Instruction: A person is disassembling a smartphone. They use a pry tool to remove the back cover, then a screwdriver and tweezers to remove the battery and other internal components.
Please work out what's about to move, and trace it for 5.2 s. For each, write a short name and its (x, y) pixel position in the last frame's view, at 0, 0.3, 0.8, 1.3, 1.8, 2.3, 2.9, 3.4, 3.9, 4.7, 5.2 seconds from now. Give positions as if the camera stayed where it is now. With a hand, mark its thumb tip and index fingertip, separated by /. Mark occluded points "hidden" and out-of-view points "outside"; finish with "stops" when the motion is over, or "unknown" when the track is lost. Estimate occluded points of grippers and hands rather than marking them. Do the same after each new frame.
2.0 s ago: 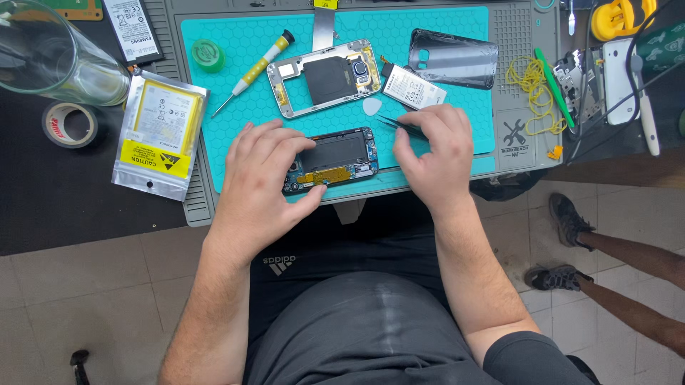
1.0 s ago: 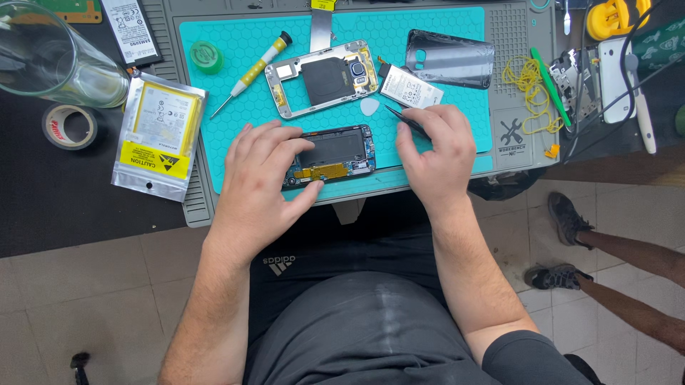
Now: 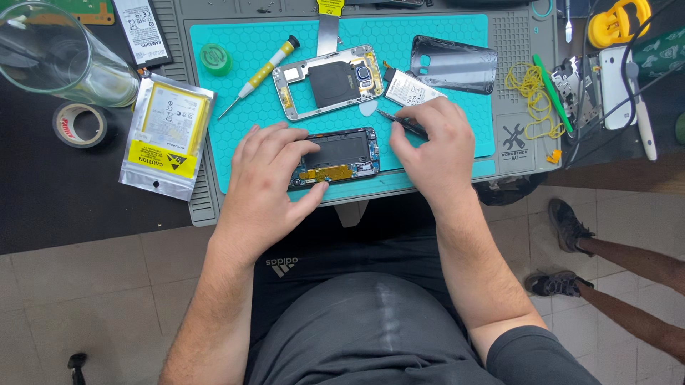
black tweezers: (405, 124) (401, 122) (404, 120) (407, 118) (401, 109) (396, 117) stops
right hand: (400, 124)/(397, 119) (394, 121)/(391, 115) (391, 120)/(390, 114) (395, 121)/(394, 108) (387, 109)/(382, 94) (388, 120)/(379, 107) (397, 115)/(386, 104) (394, 115)/(380, 106) (395, 116)/(382, 108) (380, 113)/(375, 110) (391, 116)/(384, 107)

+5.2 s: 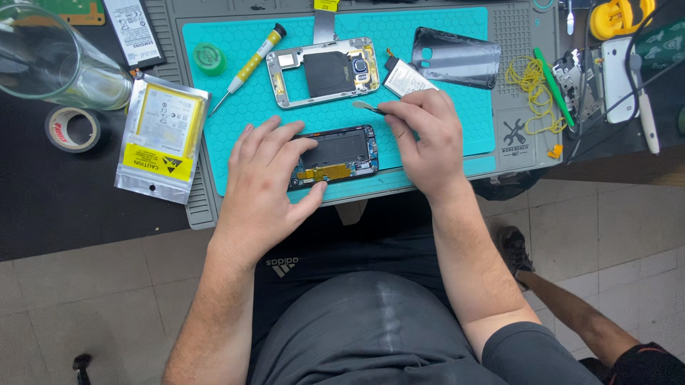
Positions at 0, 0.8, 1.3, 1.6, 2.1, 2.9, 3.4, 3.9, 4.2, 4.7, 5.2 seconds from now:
black tweezers: (390, 115) (374, 126) (374, 126) (379, 119) (375, 122) (378, 123) (373, 129) (375, 129) (382, 131) (386, 127) (381, 130)
white plastic pry pick: (362, 105) (350, 123) (350, 125) (355, 116) (353, 117) (354, 119) (352, 129) (359, 128) (363, 128) (371, 127) (371, 128)
left hand: (322, 184)/(313, 144) (324, 183)/(307, 133) (328, 184)/(303, 128) (329, 184)/(300, 123) (329, 183)/(305, 132) (328, 183)/(307, 133) (333, 188)/(317, 136) (352, 135)/(356, 129) (357, 132)/(367, 130) (347, 126)/(361, 123) (350, 130)/(364, 121)
right hand: (390, 114)/(382, 105) (380, 124)/(372, 118) (380, 124)/(373, 119) (385, 118)/(378, 111) (380, 118)/(373, 113) (385, 122)/(377, 116) (380, 129)/(374, 121) (385, 129)/(377, 125) (385, 129)/(377, 125) (378, 129)/(379, 118) (381, 130)/(380, 128)

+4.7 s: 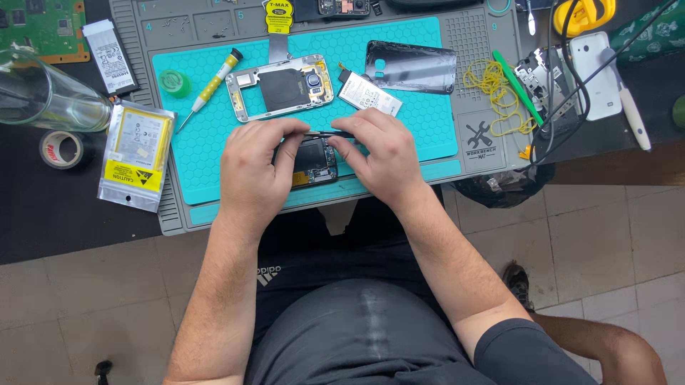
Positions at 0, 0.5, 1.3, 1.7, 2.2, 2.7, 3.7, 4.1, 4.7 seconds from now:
black tweezers: (338, 134) (333, 137) (327, 143) (325, 143) (337, 134) (335, 129) (339, 128) stops
white plastic pry pick: (314, 134) (314, 135) (305, 142) (305, 144) (314, 128) (313, 122) stops
left hand: (296, 134)/(308, 130) (299, 138)/(311, 129) (302, 147)/(295, 129) (294, 145)/(297, 142) (244, 138)/(235, 130) (306, 177)/(273, 128) (303, 177)/(277, 134) (289, 154)/(274, 135) (288, 136)/(286, 120)
right hand: (330, 136)/(330, 125) (333, 137)/(333, 135) (331, 142)/(330, 138) (329, 142)/(329, 139) (335, 133)/(334, 132) (337, 129)/(338, 129) (337, 131)/(340, 127) stops

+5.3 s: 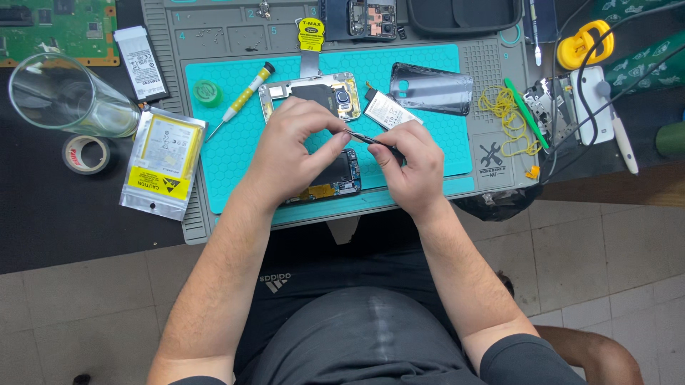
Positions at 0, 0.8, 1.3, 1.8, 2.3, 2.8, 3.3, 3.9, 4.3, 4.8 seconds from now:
white plastic pry pick: (353, 134) (339, 118) (347, 125) (348, 133) (348, 133) (351, 130) (353, 136) (356, 137) stops
left hand: (345, 134)/(352, 132) (328, 114)/(332, 117) (334, 120)/(340, 122) (341, 129)/(350, 126) (342, 135)/(341, 125) (342, 138)/(340, 121) (342, 139)/(345, 133) (346, 140)/(345, 129) (345, 136)/(351, 137) (351, 142)/(356, 138)

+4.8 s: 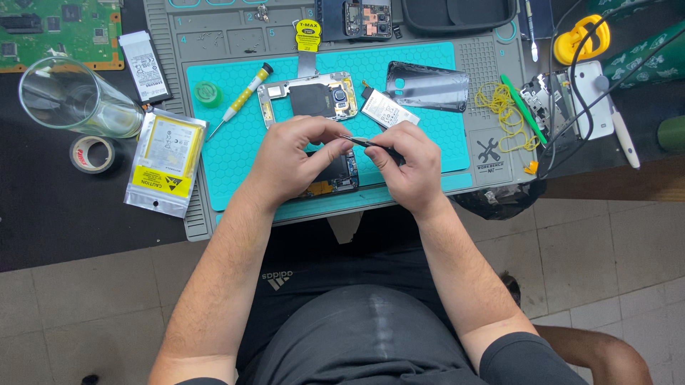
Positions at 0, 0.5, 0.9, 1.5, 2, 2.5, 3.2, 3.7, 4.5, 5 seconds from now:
black tweezers: (376, 147) (377, 144) (373, 146) (368, 145) (371, 147) (364, 141) (362, 144) stops
white plastic pry pick: (354, 139) (352, 133) (354, 139) (348, 140) (353, 144) (341, 131) (339, 133) stops

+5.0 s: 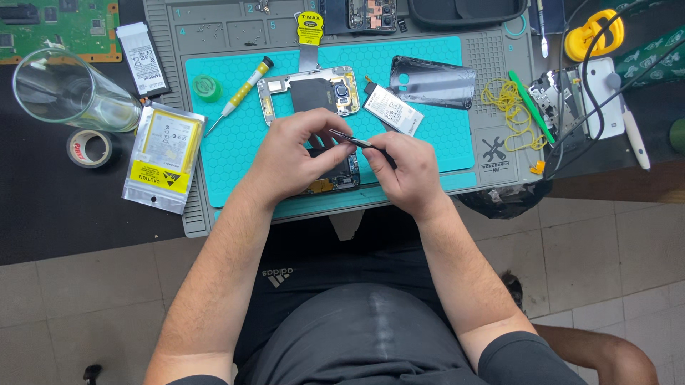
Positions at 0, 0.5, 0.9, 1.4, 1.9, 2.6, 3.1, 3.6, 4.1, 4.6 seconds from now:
black tweezers: (366, 145) (369, 145) (366, 147) (370, 144) (367, 145) (372, 142) (371, 142) (369, 143) (371, 137) (371, 129)
white plastic pry pick: (340, 135) (348, 137) (344, 140) (347, 134) (345, 136) (349, 131) (350, 130) (346, 131) (349, 124) (363, 138)
left hand: (347, 147)/(355, 132) (352, 149)/(356, 148) (354, 150)/(360, 146) (347, 142)/(355, 138) (352, 149)/(358, 144) (344, 139)/(347, 138) (345, 135)/(349, 137) (351, 142)/(353, 142) (346, 140)/(346, 128) (288, 180)/(282, 170)
right hand: (367, 148)/(364, 151) (366, 147)/(362, 147) (366, 148)/(361, 150) (368, 146)/(366, 150) (365, 147)/(362, 151) (370, 144)/(367, 146) (368, 143)/(363, 141) (370, 146)/(366, 145) (372, 141)/(368, 142) (374, 132)/(370, 132)

